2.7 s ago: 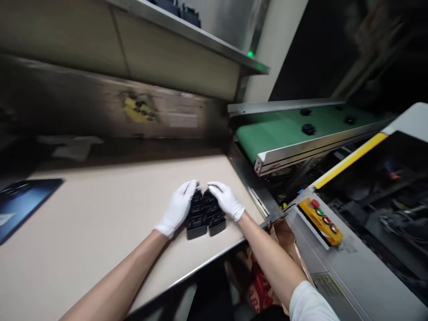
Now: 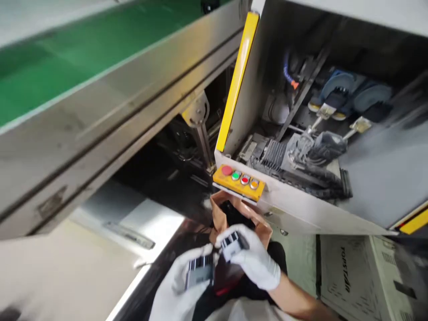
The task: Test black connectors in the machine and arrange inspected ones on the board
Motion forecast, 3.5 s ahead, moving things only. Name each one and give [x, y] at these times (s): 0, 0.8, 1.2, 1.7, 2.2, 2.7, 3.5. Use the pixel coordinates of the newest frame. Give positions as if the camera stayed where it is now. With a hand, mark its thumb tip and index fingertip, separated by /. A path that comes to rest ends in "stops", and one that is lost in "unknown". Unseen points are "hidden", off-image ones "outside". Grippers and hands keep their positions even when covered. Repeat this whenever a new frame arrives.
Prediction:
black plastic connector: [231, 245] outside outside outside outside outside outside
right hand: [230, 272]/[223, 246] outside outside outside outside outside outside

